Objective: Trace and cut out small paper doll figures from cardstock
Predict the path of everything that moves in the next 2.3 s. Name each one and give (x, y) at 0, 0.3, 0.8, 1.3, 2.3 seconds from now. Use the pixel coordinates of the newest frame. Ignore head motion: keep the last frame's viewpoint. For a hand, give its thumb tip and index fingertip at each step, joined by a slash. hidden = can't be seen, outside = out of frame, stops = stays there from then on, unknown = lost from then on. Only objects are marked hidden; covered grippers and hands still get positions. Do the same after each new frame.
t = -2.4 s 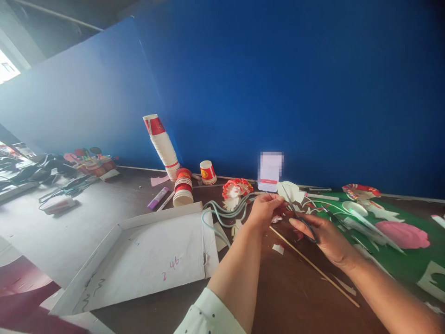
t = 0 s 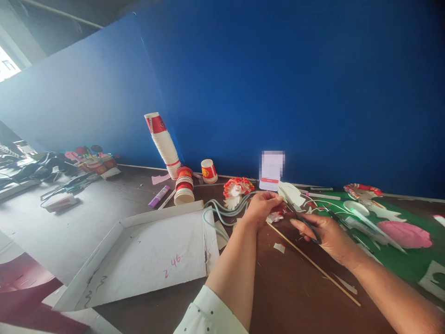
white paper doll cutout: (291, 194) (291, 194) (293, 196) (294, 197) (278, 185)
left hand: (287, 196)/(280, 201) (288, 196)/(280, 200) (290, 200)/(283, 203) (290, 199)/(282, 202) (276, 187)/(268, 192)

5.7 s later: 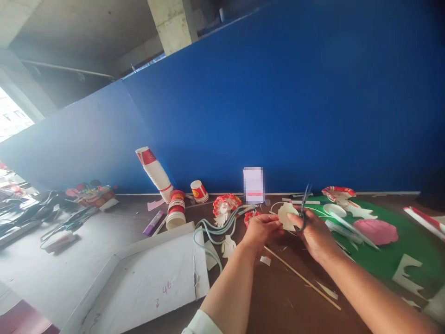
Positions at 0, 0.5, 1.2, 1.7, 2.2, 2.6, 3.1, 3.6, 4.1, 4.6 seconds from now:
left hand: (286, 220)/(283, 219) (284, 217)/(281, 217) (283, 218)/(281, 216) (285, 219)/(284, 217) (291, 218)/(283, 216) (292, 216)/(282, 218) (283, 214)/(279, 214) (279, 217)/(277, 219) (277, 221)/(274, 222) (280, 221)/(277, 224)
right hand: (287, 214)/(290, 205) (286, 215)/(288, 207) (284, 217)/(287, 207) (284, 215)/(286, 215) (288, 217)/(287, 218) (288, 218)/(286, 218) (286, 215)/(285, 214) (286, 217)/(289, 209) (281, 220)/(281, 211) (285, 219)/(280, 211)

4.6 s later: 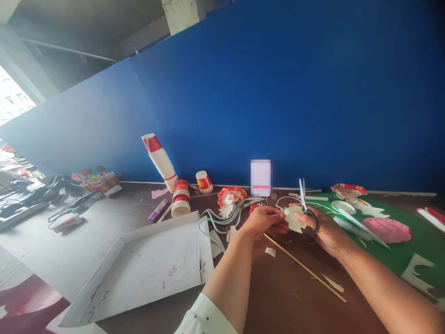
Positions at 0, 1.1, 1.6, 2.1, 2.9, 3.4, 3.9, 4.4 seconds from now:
dark-handled scissors: (305, 207) (305, 206) (315, 204) (307, 208) (308, 209) (303, 210) stops
white paper doll cutout: (294, 218) (292, 216) (298, 210) (285, 206) (287, 208) (285, 208) stops
left hand: (289, 214)/(285, 217) (290, 214)/(283, 217) (288, 214)/(287, 217) (286, 206)/(278, 211) stops
right hand: (293, 212)/(287, 204) (291, 214)/(290, 200) (299, 206)/(299, 196) (291, 210)/(293, 199) (293, 211)/(295, 201) (287, 214)/(289, 203) stops

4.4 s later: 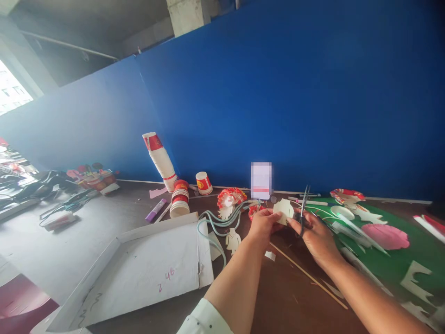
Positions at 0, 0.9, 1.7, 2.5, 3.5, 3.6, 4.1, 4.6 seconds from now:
dark-handled scissors: (302, 213) (299, 215) (298, 215) (296, 216) (293, 216) (293, 216) (294, 215) (300, 214)
white paper doll cutout: (284, 212) (280, 208) (280, 208) (278, 207) (275, 204) (275, 204) (276, 204) (279, 204)
left hand: (285, 211)/(279, 214) (281, 208)/(275, 211) (282, 209)/(276, 211) (279, 209)/(272, 208) (275, 210)/(272, 206) (275, 210)/(273, 205) (276, 210)/(275, 204) (278, 205)/(278, 204)

